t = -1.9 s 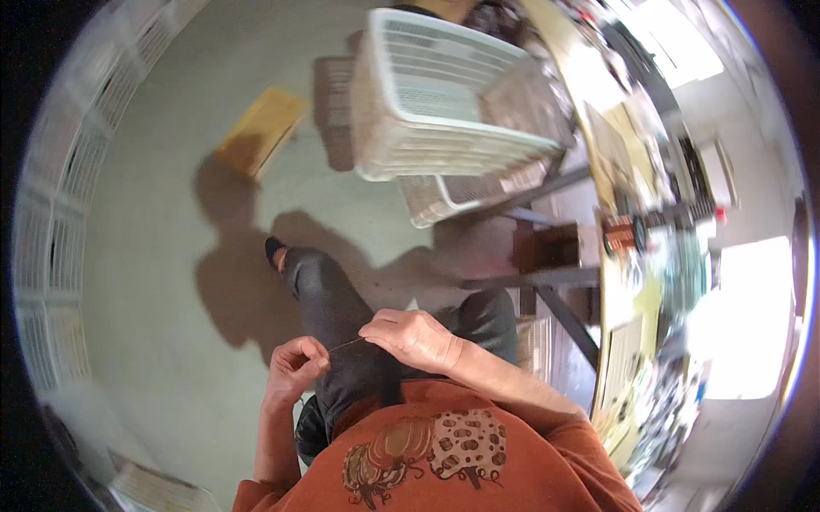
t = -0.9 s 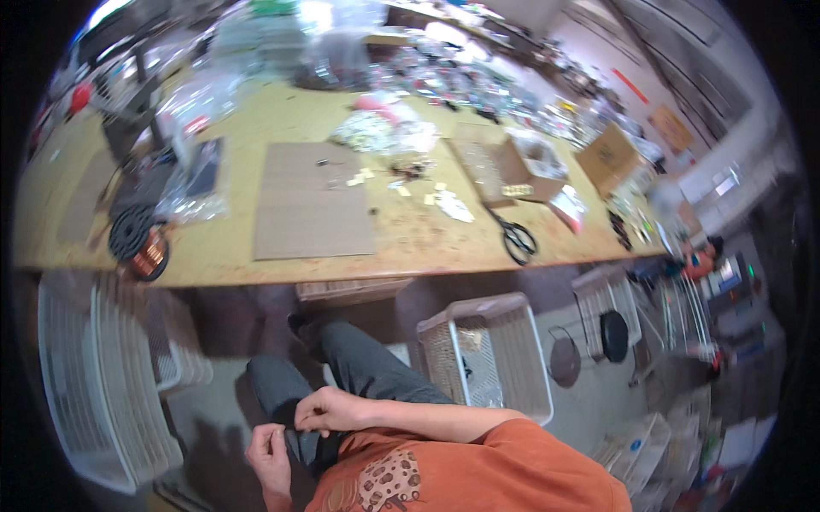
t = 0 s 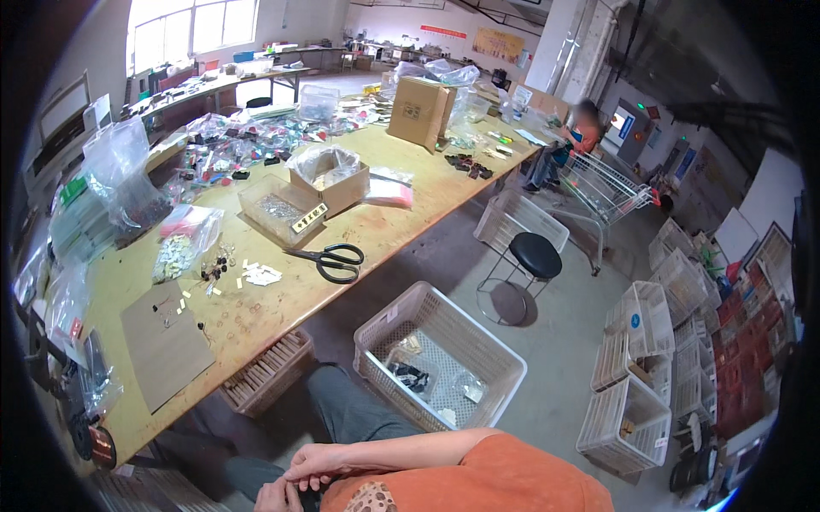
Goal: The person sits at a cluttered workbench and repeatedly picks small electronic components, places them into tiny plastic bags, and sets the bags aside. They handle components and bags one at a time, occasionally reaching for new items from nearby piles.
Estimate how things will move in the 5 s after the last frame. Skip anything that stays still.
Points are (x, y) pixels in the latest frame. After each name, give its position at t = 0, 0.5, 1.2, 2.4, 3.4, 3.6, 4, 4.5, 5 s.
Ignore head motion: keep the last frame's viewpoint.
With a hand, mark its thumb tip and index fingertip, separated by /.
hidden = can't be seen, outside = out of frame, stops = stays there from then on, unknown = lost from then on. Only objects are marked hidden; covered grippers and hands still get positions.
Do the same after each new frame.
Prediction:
thin copper wire piece: hidden hidden hidden (335, 458) (317, 446) (323, 450) hidden hidden hidden
left hand: (287, 483)/(286, 480) (287, 478)/(286, 474) (327, 468)/(329, 465) (326, 461)/(322, 458) (322, 453)/(321, 454) (320, 455)/(316, 457) (313, 455)/(319, 458) (304, 460)/(312, 462) (305, 455)/(295, 450)
right hand: (285, 478)/(298, 482) (302, 480)/(304, 482) (309, 452)/(304, 452) (340, 450)/(337, 452) (324, 444)/(317, 443) (328, 446)/(324, 446) (323, 457)/(322, 460) (312, 461)/(305, 461) (307, 449)/(298, 456)

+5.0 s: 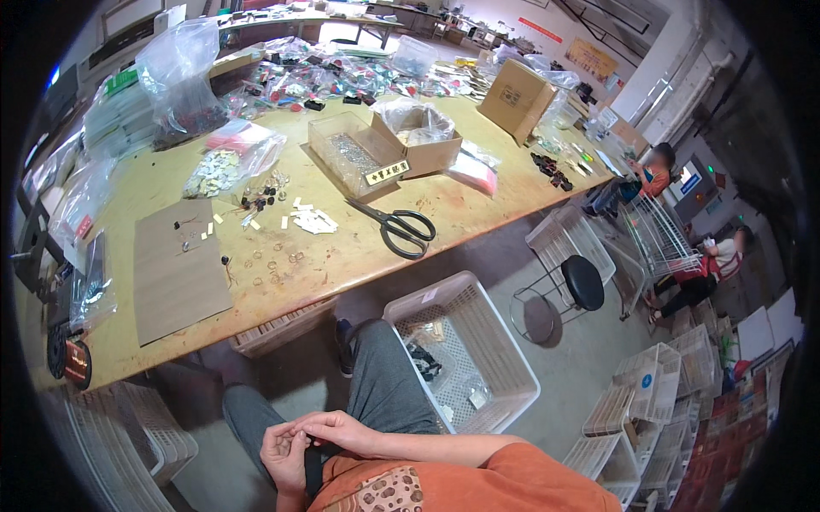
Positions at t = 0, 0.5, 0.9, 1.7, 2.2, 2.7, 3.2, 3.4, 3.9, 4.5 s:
thin copper wire piece: hidden (309, 423) (318, 402) (325, 380) hidden hidden hidden hidden hidden hidden
left hand: (301, 432)/(292, 424) (312, 426)/(305, 417) (321, 408)/(314, 398) (323, 386)/(320, 379) (304, 280)/(293, 275) (328, 388)/(328, 388) (342, 438)/(341, 439) (337, 430)/(337, 433) (332, 405)/(331, 410) (317, 389)/(321, 386)
right hand: (307, 428)/(294, 432) (314, 421)/(305, 422) (324, 402)/(316, 404) (334, 381)/(327, 378) (336, 392)/(328, 391) (366, 368)/(358, 369) (370, 362)/(371, 339) (357, 368)/(361, 352) (359, 328)/(364, 318) (372, 333)/(372, 315)

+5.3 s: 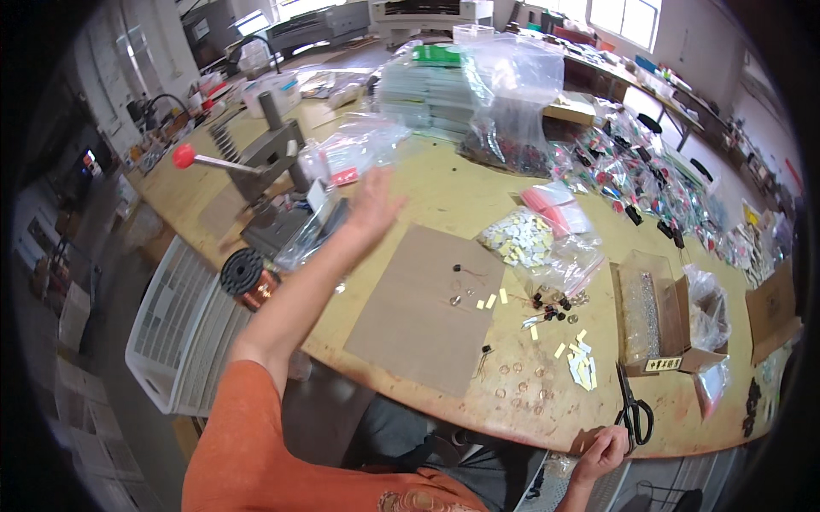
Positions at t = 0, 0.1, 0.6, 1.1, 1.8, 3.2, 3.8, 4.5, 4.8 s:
clear packet of red-striped zip bags: (342, 165) (351, 168) (395, 181) (399, 175) (401, 187) (410, 184) (408, 181) (400, 174) (397, 173)
left hand: (403, 201)/(389, 169) (388, 176)/(365, 148) (379, 185)/(392, 167) (394, 199)/(391, 199) (392, 205)/(382, 207) (389, 184)/(388, 181) (397, 196)/(393, 191) (379, 182)/(384, 170) (377, 182)/(385, 169)

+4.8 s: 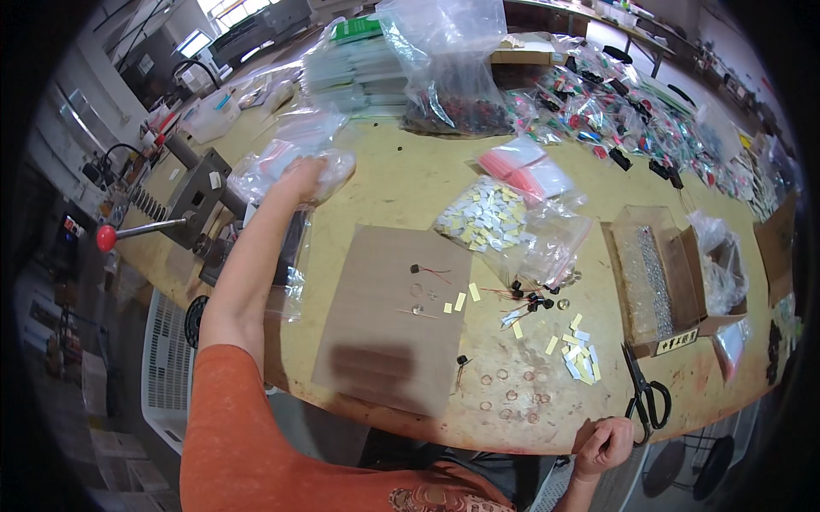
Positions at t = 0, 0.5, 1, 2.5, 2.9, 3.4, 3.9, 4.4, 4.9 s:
stack of small red-striped zip bags: hidden hidden (297, 196) (318, 314) (302, 323) stops
small cardboard box with plastic liner: (711, 275) (711, 275) (711, 275) (711, 275) (711, 275) (711, 275) (711, 275) (715, 280) (720, 297)
left hand: (317, 184)/(323, 168) (332, 181)/(327, 181) (268, 186)/(289, 178) (312, 308)/(311, 306) (305, 329)/(254, 303) (317, 345)/(316, 319) (317, 341)/(303, 311) (317, 335)/(311, 317) (309, 339)/(291, 327)
right hand: (606, 422)/(601, 430) (608, 421)/(603, 426) (607, 415)/(603, 422) (610, 410)/(606, 416) (609, 411)/(606, 418) (608, 414)/(603, 422) (610, 422)/(612, 427) (704, 320)/(710, 304) (703, 338)/(711, 325)

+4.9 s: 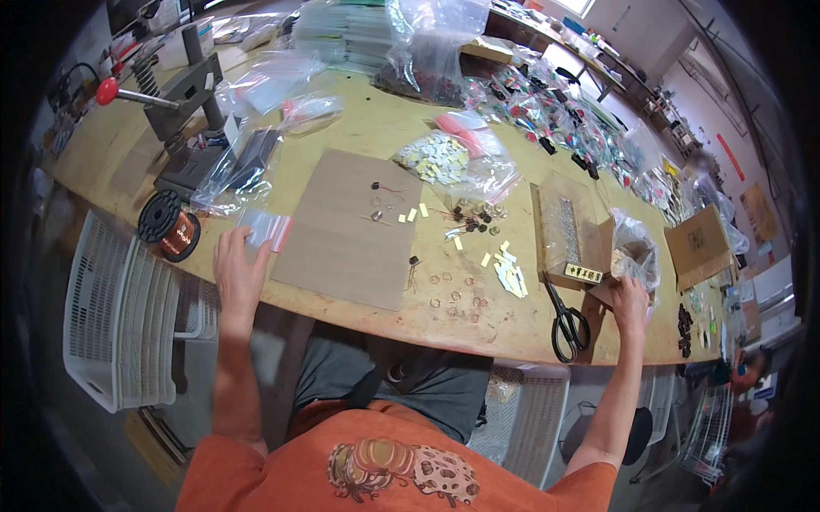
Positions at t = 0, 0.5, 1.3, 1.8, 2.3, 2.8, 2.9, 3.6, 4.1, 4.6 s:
single small zip bag: hidden hidden (230, 249) (380, 316) (375, 409) (371, 386) (367, 372) (371, 380) (380, 384) (393, 369)
small cardboard box with plastic liner: (627, 260) (625, 266) (623, 277) stops
left hand: (264, 245)/(249, 231) (253, 247)/(242, 236) (224, 247)/(223, 246) (381, 333)/(376, 330) (285, 319)/(291, 316) (364, 371)/(369, 363) (365, 366)/(366, 363) (363, 376)/(362, 362) (377, 386)/(378, 383) (387, 378)/(384, 376)
right hand: (613, 289)/(619, 280) (615, 295)/(621, 282) (477, 335)/(477, 323) (383, 345)/(378, 339) (372, 389)/(367, 394) (379, 366)/(379, 368) (379, 358)/(376, 359) (375, 375)/(376, 382) (384, 380)/(383, 388) (395, 386)/(399, 393)

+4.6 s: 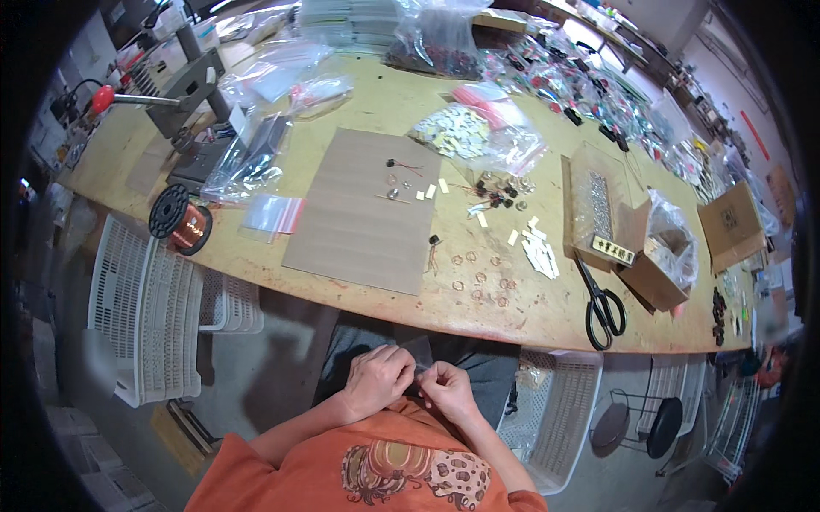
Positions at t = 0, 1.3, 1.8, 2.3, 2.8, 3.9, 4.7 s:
single small zip bag: (416, 357) (431, 359) (441, 362) (443, 364) (432, 358) (447, 345) (433, 345)
tiny metal component: hidden hidden hidden hidden (658, 243) (452, 355) hidden
left hand: (409, 368)/(407, 366) (427, 381)/(420, 379) (436, 387)/(431, 384) (436, 389)/(429, 386) (425, 385)/(422, 382) (440, 377)/(436, 372) (417, 350)/(414, 351)
right hand: (419, 375)/(423, 383) (644, 255)/(643, 249) (651, 252)/(649, 249) (657, 247)/(657, 246) (670, 232)/(665, 232) (455, 357)/(457, 348) (431, 356)/(432, 348)

